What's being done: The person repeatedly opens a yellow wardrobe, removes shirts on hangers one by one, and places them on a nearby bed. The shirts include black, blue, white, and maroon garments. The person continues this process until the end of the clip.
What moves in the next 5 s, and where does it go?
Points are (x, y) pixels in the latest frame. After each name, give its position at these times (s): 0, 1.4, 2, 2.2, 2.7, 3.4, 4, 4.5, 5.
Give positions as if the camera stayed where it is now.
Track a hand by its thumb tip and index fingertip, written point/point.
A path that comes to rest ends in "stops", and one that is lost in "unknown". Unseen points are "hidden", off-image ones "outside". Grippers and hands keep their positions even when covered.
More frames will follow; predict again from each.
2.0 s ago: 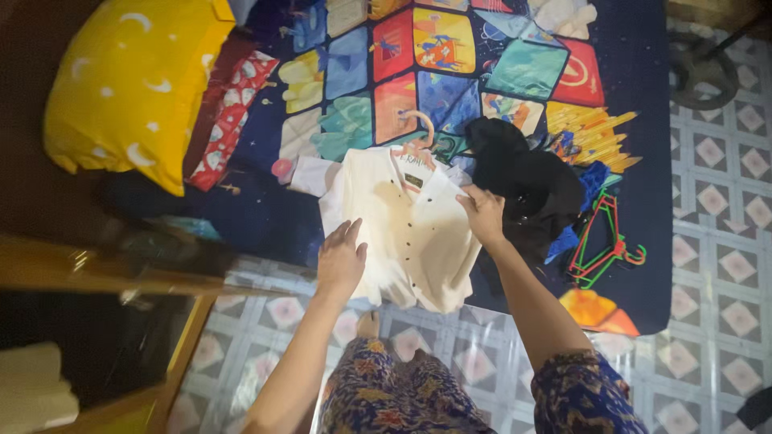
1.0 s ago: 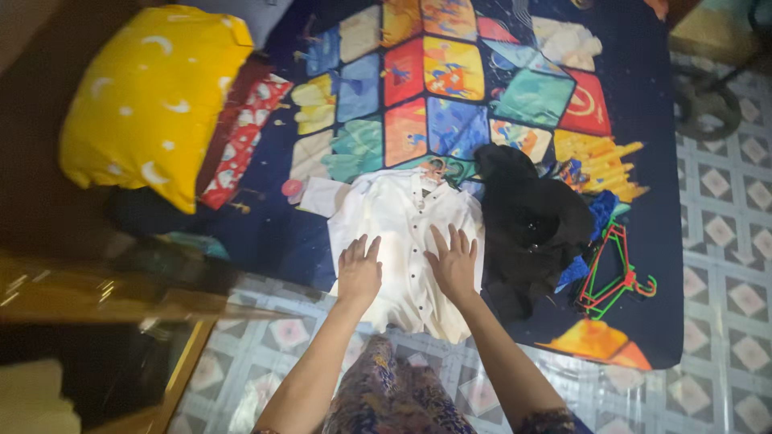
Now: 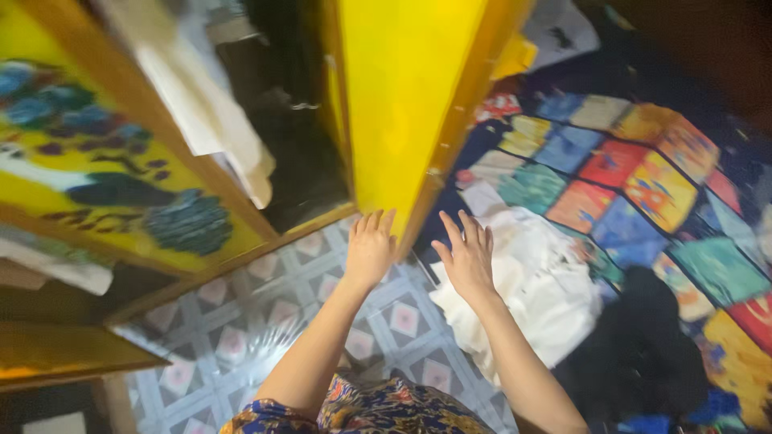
white shirt on yellow hanger: hidden (99, 5) (119, 10) (141, 19) (176, 22) (302, 155) (402, 265) (446, 311) (481, 297)
left hand: (393, 241)/(390, 210) (160, 131)/(150, 103) (150, 131)/(149, 106) (151, 131)/(151, 106) (152, 127)/(158, 107) (244, 134)/(250, 111) (355, 192)/(365, 182) (428, 238)/(440, 230) (459, 236)/(472, 218)
right hand: (435, 245)/(444, 214) outside outside outside outside (317, 155)/(325, 153) (440, 296)/(451, 291) (513, 334)/(516, 321) (565, 315)/(568, 304)

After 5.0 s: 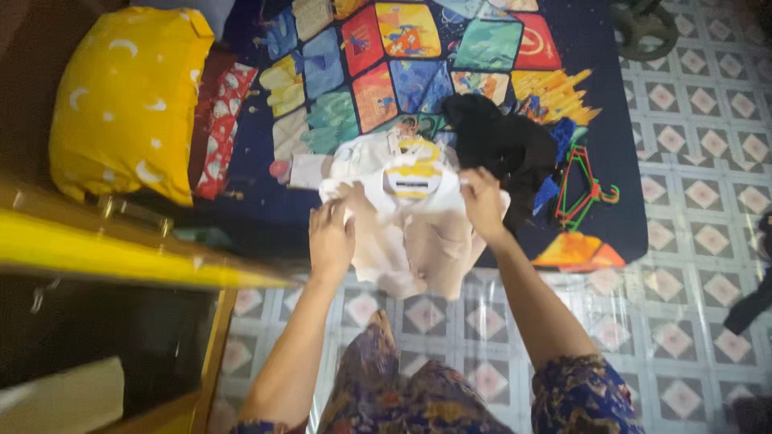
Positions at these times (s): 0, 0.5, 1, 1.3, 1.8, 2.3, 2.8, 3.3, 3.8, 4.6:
white shirt on yellow hanger: (408, 229) (403, 221) (395, 222) (391, 232) stops
white shirt on black hanger: (66, 398) (66, 398) (66, 398) (66, 398) (66, 398) (66, 398) (66, 398) (66, 398) (66, 398) outside
left hand: (352, 224)/(345, 202) (375, 201)/(373, 182) (376, 191)/(373, 173) (372, 203)/(367, 179) (358, 255)/(344, 232) (300, 350)/(272, 337) outside outside outside outside
right hand: (464, 187)/(458, 179) (449, 164)/(446, 157) (431, 166)/(433, 141) (418, 201)/(417, 172) (398, 234)/(386, 203) (336, 316)/(308, 293) (203, 433)/(160, 418) outside outside outside

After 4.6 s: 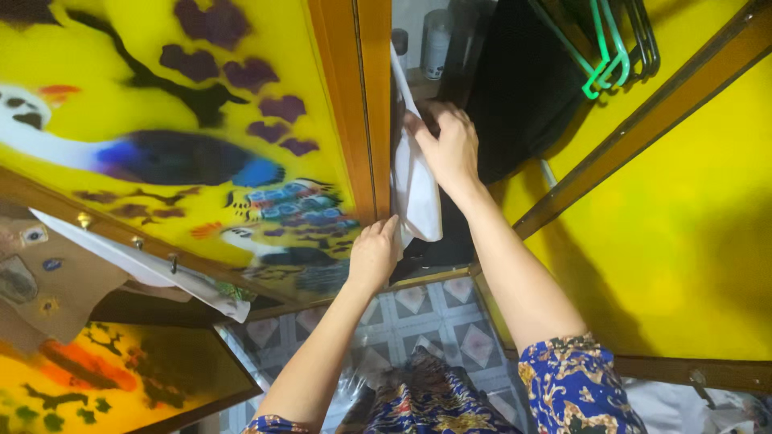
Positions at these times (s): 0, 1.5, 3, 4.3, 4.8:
white shirt on black hanger: (416, 169) (478, 220) outside (684, 396) (644, 356)
left hand: (393, 240)/(393, 216) (437, 261)/(442, 235) outside (767, 383)/outside (736, 375)/(758, 346)
right hand: (410, 116)/(421, 105) (535, 226)/(540, 226) outside outside outside

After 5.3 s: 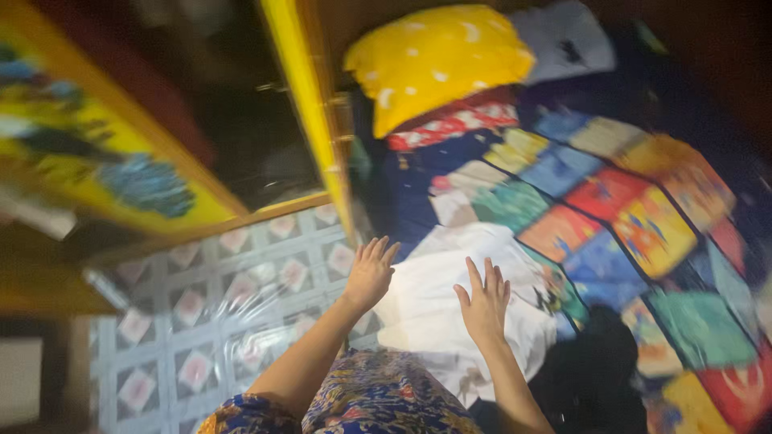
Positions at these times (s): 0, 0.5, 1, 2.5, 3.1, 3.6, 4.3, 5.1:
maroon shirt on green hanger: (133, 78) (133, 78) (133, 78) (133, 78) (161, 103) (181, 68) (210, 73) (297, 200)
left hand: (390, 271)/(395, 244) (268, 241)/(257, 212) (151, 191)/(138, 163) (80, 150)/(76, 123) (79, 145)/(75, 122) (80, 147)/(80, 123) (85, 148)/(84, 120) (152, 132)/(132, 85)
right hand: (455, 288)/(469, 260) (304, 236)/(302, 205) (195, 158)/(192, 130) (12, 1)/outside outside outside outside (280, 199)/(283, 196)

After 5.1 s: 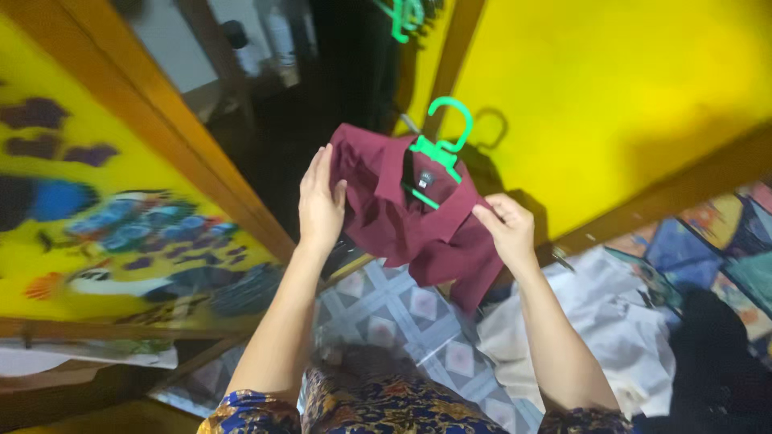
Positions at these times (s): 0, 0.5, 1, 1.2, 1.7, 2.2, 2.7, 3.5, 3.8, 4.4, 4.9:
maroon shirt on green hanger: (416, 217) (521, 287) (591, 316) (602, 311) (602, 291) (580, 292) (553, 285) stops
left hand: (343, 184)/(329, 145) (480, 227)/(473, 214) (583, 237)/(581, 232) (605, 225)/(614, 213) (607, 226)/(617, 205) (609, 236)/(617, 214) (610, 240)/(612, 217) (472, 297)/(459, 274) (417, 348)/(398, 328) outside/(264, 427) (196, 427)/(165, 411)
right hand: (476, 209)/(476, 206) (630, 293)/(631, 288) (763, 325)/(771, 319) outside (757, 286)/(760, 284) (725, 272)/(749, 260) (671, 266)/(686, 245) (536, 279)/(529, 251) (479, 300)/(467, 275) (364, 349)/(344, 326) (263, 357)/(237, 324)

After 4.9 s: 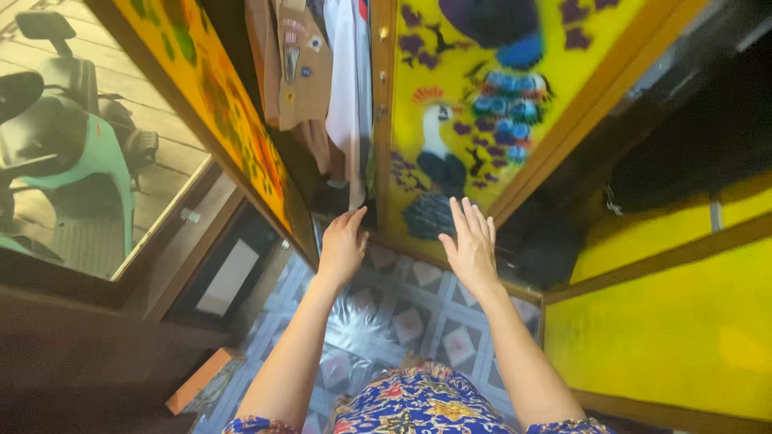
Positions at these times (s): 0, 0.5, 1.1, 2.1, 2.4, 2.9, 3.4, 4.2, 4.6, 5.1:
yellow wardrobe door with peacock painting: (482, 108) (482, 108) (464, 83) (455, 103) (566, 135) (684, 207) (701, 211) (716, 244) stops
left hand: (366, 234)/(363, 206) (374, 157)/(370, 127) (357, 112)/(359, 89) (352, 162)/(359, 158) (431, 206)/(448, 200) (520, 236)/(539, 213) (524, 244)/(542, 222) (423, 213)/(434, 187) (372, 190)/(373, 162) (366, 188)/(365, 160)
right hand: (442, 236)/(455, 198) (435, 207)/(452, 173) (416, 200)/(436, 173) (440, 224)/(458, 196) (491, 255)/(517, 228) (557, 302)/(568, 295) (646, 289)/(642, 295) (550, 266)/(580, 247) (467, 223)/(488, 194) (458, 214)/(477, 186)

